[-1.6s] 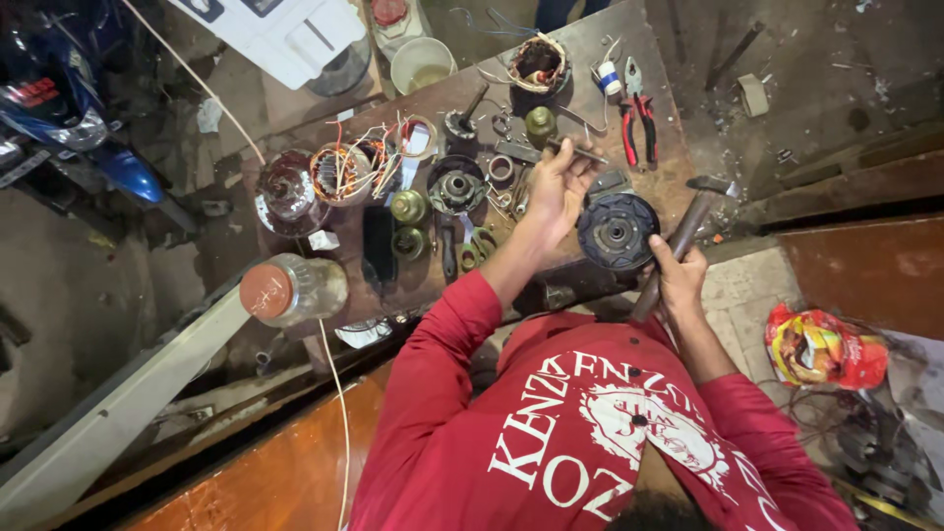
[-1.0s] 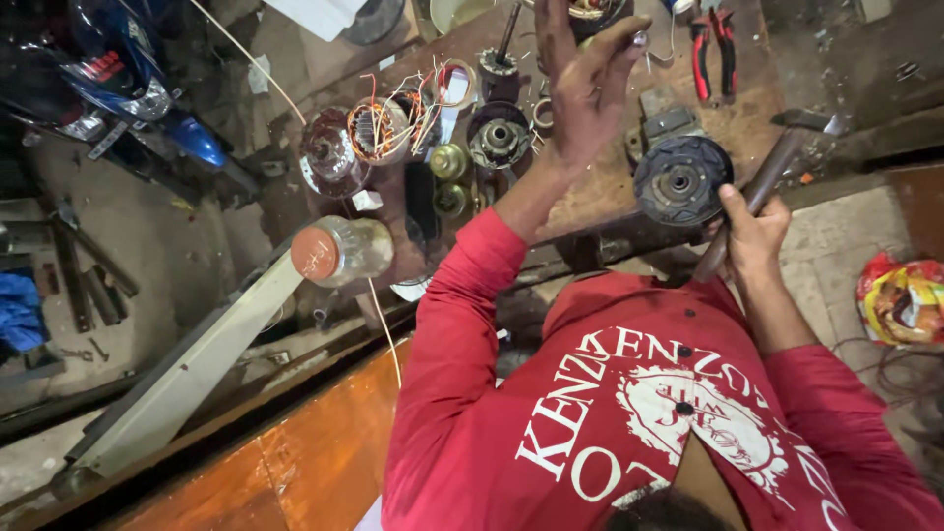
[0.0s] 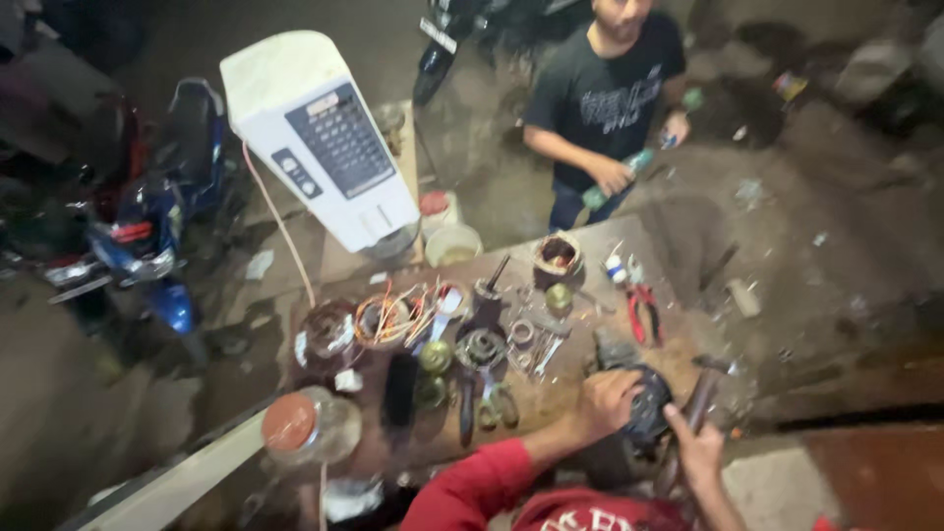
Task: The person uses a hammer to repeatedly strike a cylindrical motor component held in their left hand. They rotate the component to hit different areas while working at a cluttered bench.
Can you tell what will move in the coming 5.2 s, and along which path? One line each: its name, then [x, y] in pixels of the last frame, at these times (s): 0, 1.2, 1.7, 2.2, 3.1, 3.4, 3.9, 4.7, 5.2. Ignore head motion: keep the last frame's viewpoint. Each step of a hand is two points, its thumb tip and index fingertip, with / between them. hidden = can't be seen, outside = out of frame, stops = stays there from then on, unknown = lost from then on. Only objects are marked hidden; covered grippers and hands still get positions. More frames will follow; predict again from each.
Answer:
round black motor end cover: [643, 404] [632, 381] [634, 389] [630, 383] [632, 391] [641, 390] stops
thin metal punch: hidden hidden hidden hidden [572, 405] [561, 398] [591, 435] [591, 394] [587, 393]
left hand: [639, 377]/[638, 364] [511, 509]/[538, 509] [543, 512]/[546, 510] [589, 363]/[599, 359] [580, 394]/[580, 350] [572, 382]/[561, 335] [619, 425]/[624, 394] [618, 400]/[614, 399] [613, 397]/[605, 400]
right hand: [669, 393]/[670, 395] [666, 393]/[672, 405] [669, 398]/[674, 409] [664, 395]/[669, 406] [665, 400]/[670, 411] [678, 403]/[683, 409] stops

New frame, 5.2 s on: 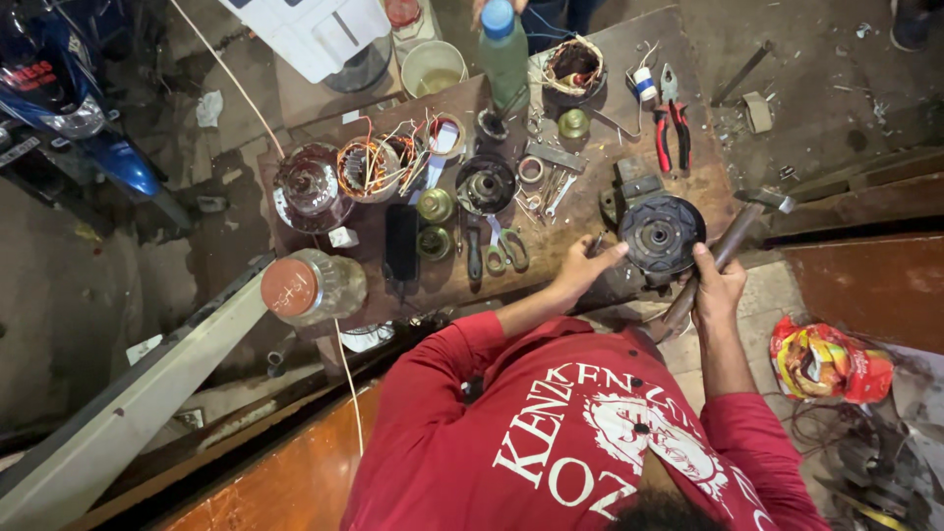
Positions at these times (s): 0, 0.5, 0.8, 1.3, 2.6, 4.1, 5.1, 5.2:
left hand: [623, 247]/[614, 250] [612, 246]/[606, 241] [633, 259]/[631, 254] [632, 256]/[618, 266] [632, 265]/[631, 260] [630, 264]/[621, 265] stops

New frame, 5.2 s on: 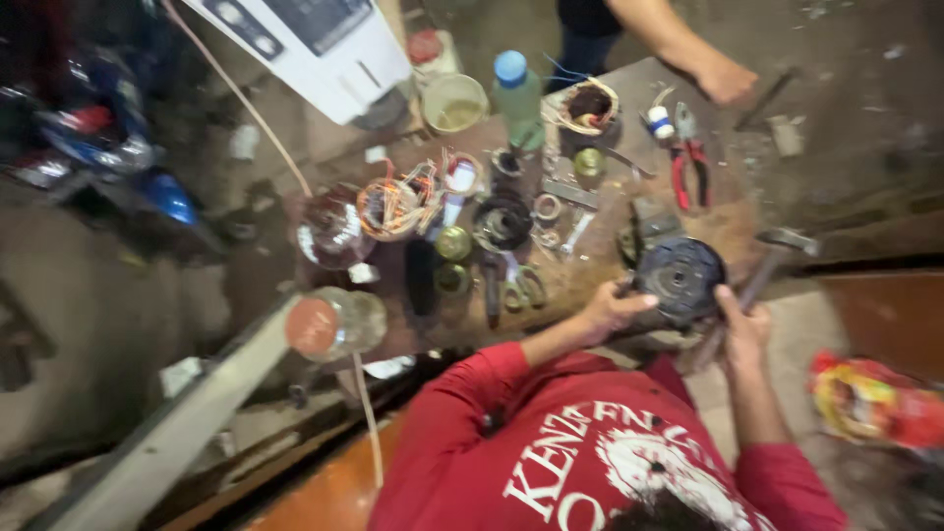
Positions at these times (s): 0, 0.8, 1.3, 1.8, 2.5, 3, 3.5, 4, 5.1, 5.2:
hammer with dark handle: [754, 283] [754, 277] [747, 275] [746, 280] [716, 295] [744, 273] [742, 281] [743, 272] [729, 266] [750, 261]
round black motor end cover: [679, 279] [678, 276] [675, 267] [675, 272] [651, 290] [672, 267] [672, 271] [657, 277] [657, 270] [653, 260]
thin metal punch: [624, 288] [624, 281] [621, 275] [622, 280] [604, 297] [620, 275] [619, 277] [604, 287] [573, 280] [571, 280]
left hand: [652, 298]/[639, 296] [649, 291]/[641, 289] [645, 291]/[638, 291] [646, 294]/[645, 290] [629, 306]/[613, 309] [648, 285]/[640, 285] [640, 281]/[632, 288] [627, 298]/[623, 298] [611, 272]/[599, 292] [572, 255]/[580, 275]
right hand: [718, 279]/[723, 291] [721, 275]/[727, 273] [714, 284]/[720, 286] [715, 284]/[723, 289] [688, 297]/[692, 306] [718, 273]/[720, 276] [710, 283]/[715, 290] [707, 286]/[714, 286] [701, 279]/[706, 282] [722, 274]/[730, 278]

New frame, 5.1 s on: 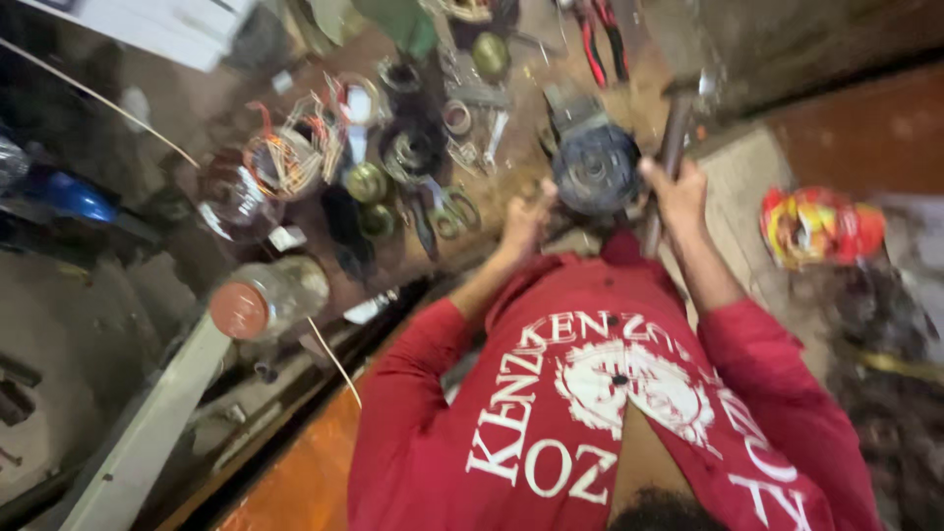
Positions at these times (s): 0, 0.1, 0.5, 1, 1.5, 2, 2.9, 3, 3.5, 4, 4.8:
hammer with dark handle: [671, 145] [691, 135] [654, 147] [650, 148] [677, 148] [716, 170] [706, 193] [706, 207] [707, 206] [693, 207] [681, 205]
round black motor end cover: [597, 168] [591, 159] [588, 182] [586, 188] [588, 179] [596, 183] [589, 177] [588, 178] [587, 187] [587, 182] [587, 172]
thin metal punch: [511, 204] [509, 204] [512, 173] [526, 186] [547, 168] [609, 156] [616, 172] [616, 174] [613, 174] [617, 176] [618, 164]
left hand: [548, 185]/[540, 209] [503, 177]/[518, 195] [523, 176]/[528, 168] [533, 196]/[540, 191] [566, 174]/[568, 155] [601, 167]/[613, 146] [600, 174]/[619, 159] stops
right hand: [644, 167]/[651, 168] [664, 158]/[674, 159] [620, 168]/[641, 161] [616, 171]/[634, 170] [645, 156]/[658, 160] [678, 183]/[694, 191] [691, 219]/[700, 199] [686, 237]/[686, 223] [693, 223]/[717, 204] [676, 219]/[690, 211] [666, 224]/[683, 205]

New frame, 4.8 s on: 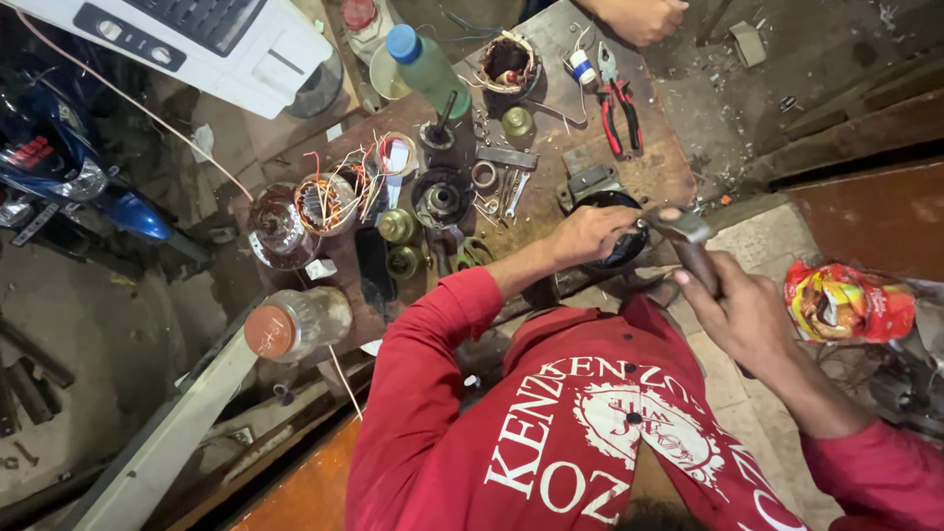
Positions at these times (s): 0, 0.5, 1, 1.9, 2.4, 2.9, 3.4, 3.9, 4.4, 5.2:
hammer with dark handle: [698, 265] [685, 269] [683, 270] [700, 272] [739, 278] [718, 270] [704, 276] [669, 276] [681, 275] [666, 243]
thin metal punch: [639, 224] [637, 227] [632, 227] [636, 246] [643, 233] [630, 220] [631, 236] [627, 232] [633, 235] [630, 241]
left hand: [624, 231]/[638, 219] [624, 234]/[636, 225] [624, 233]/[635, 226] [628, 246]/[640, 229] [638, 246]/[642, 232] [621, 231]/[629, 213] [624, 241]/[632, 222] stops
right hand: [682, 282]/[700, 266] [669, 281]/[689, 274] [668, 280]/[686, 277] [706, 297]/[726, 283] [713, 282]/[728, 298] [696, 276]/[705, 285] [688, 289]/[700, 278] [661, 288]/[679, 279] [663, 280]/[682, 285] [637, 242]/[659, 243]

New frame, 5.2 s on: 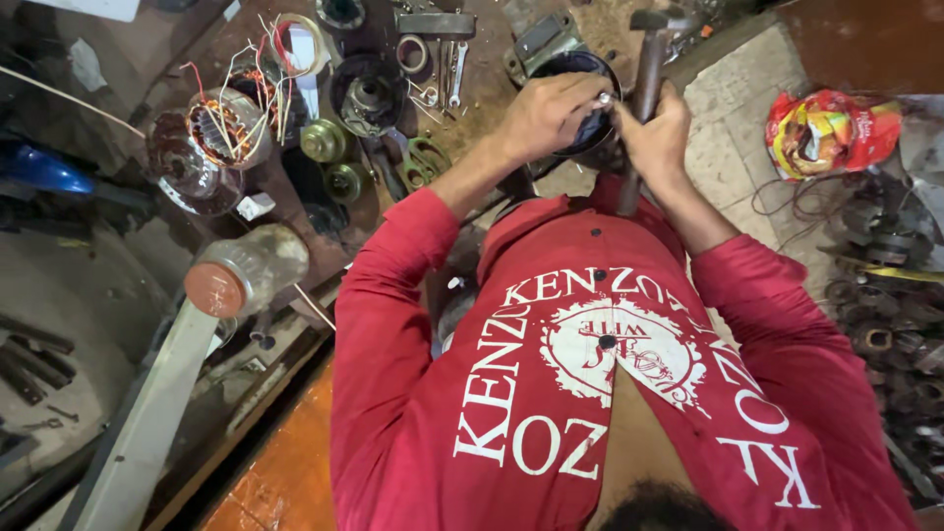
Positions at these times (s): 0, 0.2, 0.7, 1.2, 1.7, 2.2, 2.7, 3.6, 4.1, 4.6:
hammer with dark handle: [645, 91] [652, 86] [642, 68] [638, 67] [667, 77] [707, 143] [640, 142] [816, 204] [761, 108] [652, 70]
round black motor end cover: [575, 103] [574, 109] [563, 101] [565, 101] [562, 100] [562, 95] [548, 95] [554, 99] [557, 93] [575, 98]
thin metal punch: [600, 100] [570, 83] [522, 63] [579, 72] [582, 80] [594, 85] [585, 89] [590, 91] [594, 79] [559, 58]
left hand: [594, 99]/[604, 79] [575, 89]/[578, 76] [547, 71]/[548, 57] [584, 88]/[588, 67] [575, 89]/[586, 68] [570, 98]/[593, 77] [567, 98]/[587, 73] [574, 94]/[589, 72] [585, 89]/[589, 69] [567, 69]/[565, 54]
right hand: [610, 96]/[636, 93] [614, 95]/[638, 95] [601, 71]/[622, 67] [601, 74]/[618, 70] [633, 80]/[657, 80] [663, 146]/[671, 149] [631, 165]/[649, 156] [673, 155]/[689, 162] [704, 132]/[726, 133] [615, 86]/[632, 90]

